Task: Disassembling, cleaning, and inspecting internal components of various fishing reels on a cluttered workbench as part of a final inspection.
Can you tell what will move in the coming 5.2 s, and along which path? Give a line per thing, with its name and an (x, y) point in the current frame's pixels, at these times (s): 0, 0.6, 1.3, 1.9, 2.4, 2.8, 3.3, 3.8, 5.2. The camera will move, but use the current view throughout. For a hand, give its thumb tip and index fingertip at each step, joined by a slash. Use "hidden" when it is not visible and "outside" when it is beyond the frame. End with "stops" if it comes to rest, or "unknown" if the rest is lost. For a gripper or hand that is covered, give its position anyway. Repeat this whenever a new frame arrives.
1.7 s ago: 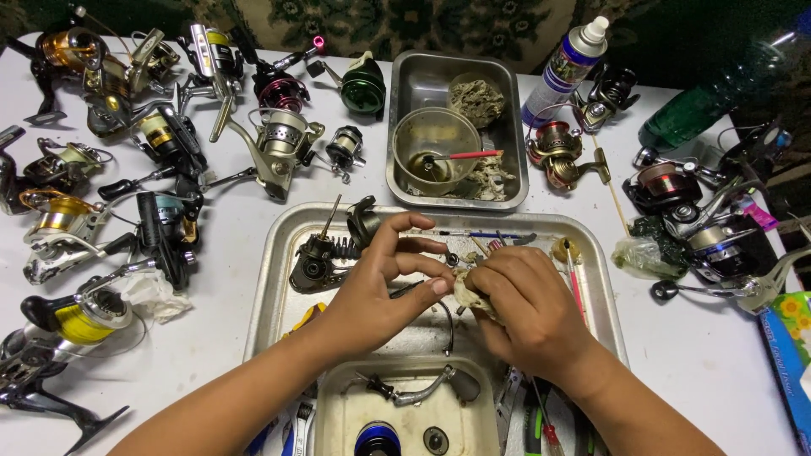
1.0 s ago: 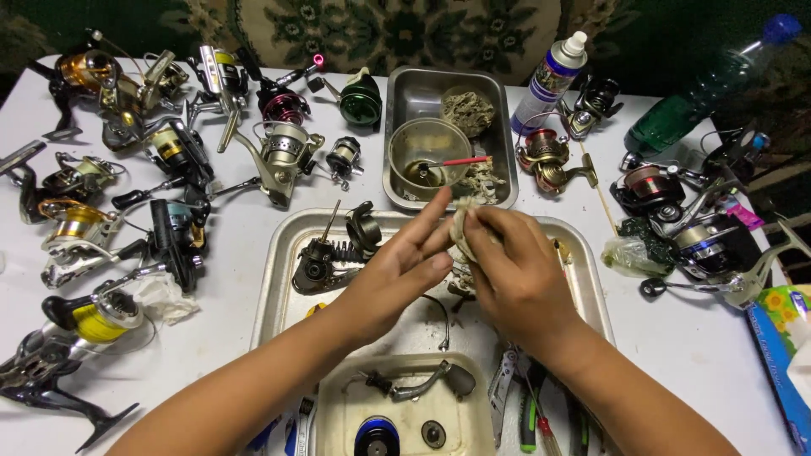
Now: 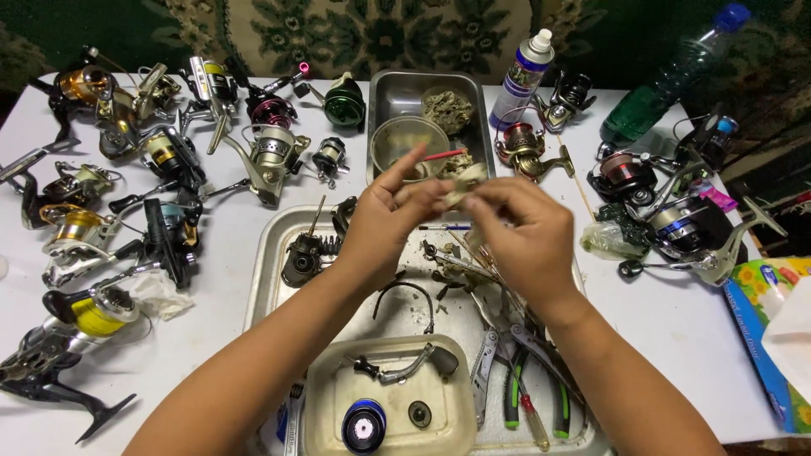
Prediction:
crumpled stained tissue: (465, 185) (469, 177) (458, 187) (460, 187) (451, 214) (424, 214) (400, 238) (414, 234) (449, 215)
left hand: (443, 187)/(425, 145) (390, 184)/(404, 154) (397, 201)/(410, 151) (351, 179)/(387, 146) (330, 181)/(363, 151) (333, 159)/(378, 140) (308, 155)/(350, 129) (333, 183)/(362, 131) (420, 250)/(460, 219)
right hand: (467, 202)/(469, 198) (490, 192)/(481, 187) (474, 199)/(464, 201) (465, 204)/(470, 192) (461, 228)/(457, 213) (430, 222)/(425, 216) (412, 261)/(399, 251) (416, 264)/(412, 243) (460, 235)/(463, 220)

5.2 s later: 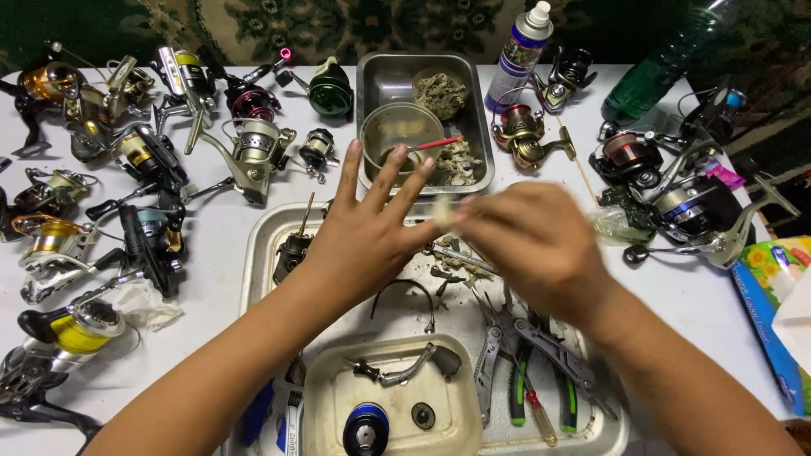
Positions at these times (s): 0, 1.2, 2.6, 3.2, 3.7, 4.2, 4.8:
crumpled stained tissue: (444, 213) (413, 200) (430, 219) (453, 199) (401, 218) (427, 202) (404, 230)
left hand: (416, 248)/(457, 214) (433, 260)/(480, 254) (440, 287)/(421, 289) (456, 330)/(451, 302) (422, 273)/(427, 267) (415, 293)/(438, 249) (420, 306)/(441, 270)
right hand: (456, 234)/(459, 218) (443, 203)/(440, 191) (419, 233)/(461, 232) (433, 231)/(481, 207) (442, 220)/(417, 207) (459, 217)/(452, 200) (433, 238)/(434, 220)

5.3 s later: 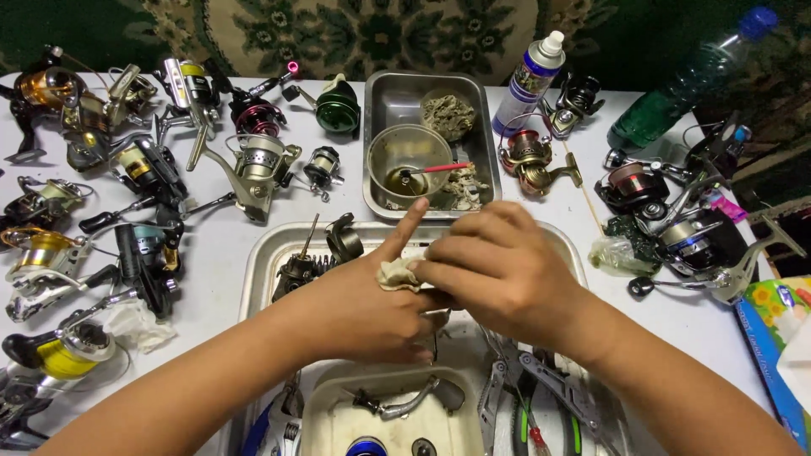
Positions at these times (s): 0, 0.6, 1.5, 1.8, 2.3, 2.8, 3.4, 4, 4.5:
crumpled stained tissue: (402, 274) (428, 204) (462, 209) (422, 195) (399, 226) (497, 246) (476, 259) (466, 245) (503, 299)
left hand: (432, 346)/(420, 326) (447, 404)/(501, 350) (425, 363)/(473, 323) (463, 399)/(507, 364) (448, 375)/(493, 337) (423, 344)/(478, 311) (465, 280)/(485, 236) (467, 243)/(457, 246) (345, 248)/(395, 165)
right hand: (429, 272)/(417, 264) (448, 229)/(446, 210) (491, 225)/(477, 214) (438, 229)/(429, 193) (415, 245)/(405, 244) (515, 235)/(500, 241) (491, 267)/(491, 248) (469, 262)/(468, 228) (498, 287)/(491, 280)

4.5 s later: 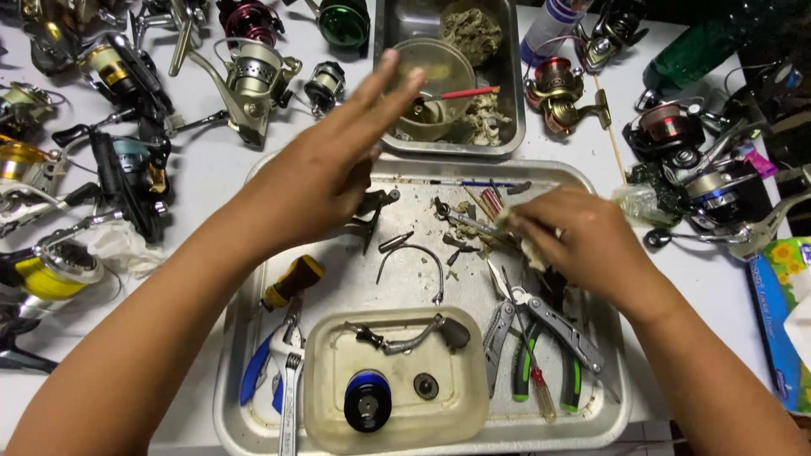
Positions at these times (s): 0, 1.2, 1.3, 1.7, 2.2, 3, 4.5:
left hand: (352, 173)/(418, 71) (339, 204)/(356, 184) (333, 203)/(355, 186) (331, 214)/(357, 188) (296, 232)/(334, 201) (310, 235)/(340, 206) (393, 212)/(410, 187)
right hand: (515, 227)/(507, 220) (506, 177)/(500, 157) (506, 181)/(500, 161) (511, 169)/(506, 137) (532, 144)/(534, 122) (569, 171)/(575, 153) (535, 189)/(537, 175)

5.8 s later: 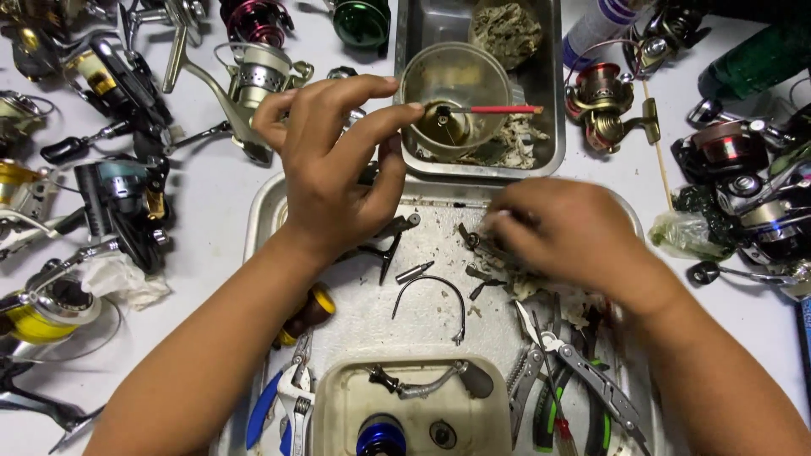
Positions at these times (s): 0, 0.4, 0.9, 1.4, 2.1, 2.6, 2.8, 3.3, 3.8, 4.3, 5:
curved bail wire: (437, 279) (437, 279) (437, 279) (437, 279) (435, 278) (463, 270) (519, 262) (487, 286) (477, 277) (471, 297) (474, 302)
left hand: (388, 140)/(414, 112) (412, 154)/(438, 121) (419, 157)/(436, 126) (408, 148)/(427, 126) (404, 150)/(427, 128) (424, 191)/(463, 185) (449, 231)/(483, 211) (500, 268)/(515, 244) (485, 246)/(504, 222) (345, 219)/(325, 249) (527, 299)/(561, 269)
right hand: (490, 221)/(487, 219) (531, 131)/(548, 86) (529, 208)/(518, 197) (497, 261)/(518, 259) (475, 318)/(454, 312) (502, 281)/(488, 272) (526, 246)/(520, 228) (507, 254)/(494, 240) (492, 247)/(489, 221) (496, 250)/(493, 232) (585, 301)/(578, 283)

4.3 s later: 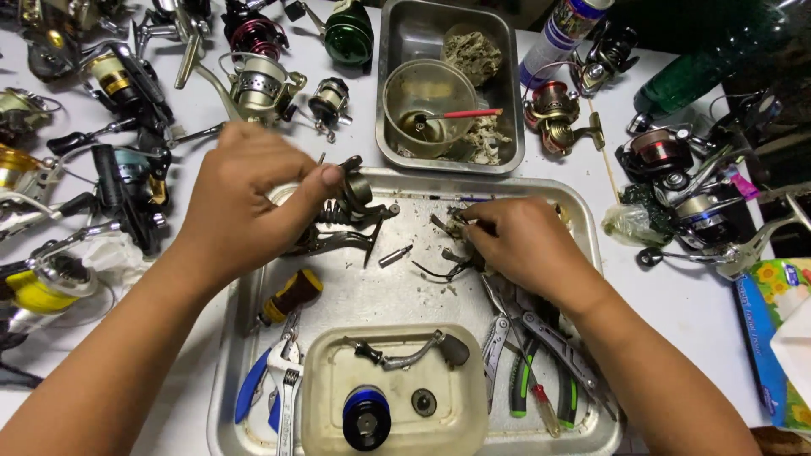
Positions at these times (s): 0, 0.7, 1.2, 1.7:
crumpled stained tissue: hidden (517, 268) (529, 240) (491, 248)
left hand: (337, 176)/(318, 209) (492, 261)/(520, 235) (522, 228)/(532, 226) (341, 211)/(340, 102)
right hand: (467, 229)/(464, 216) (546, 273)/(539, 259) (545, 238)/(538, 234) (537, 251)/(527, 204)

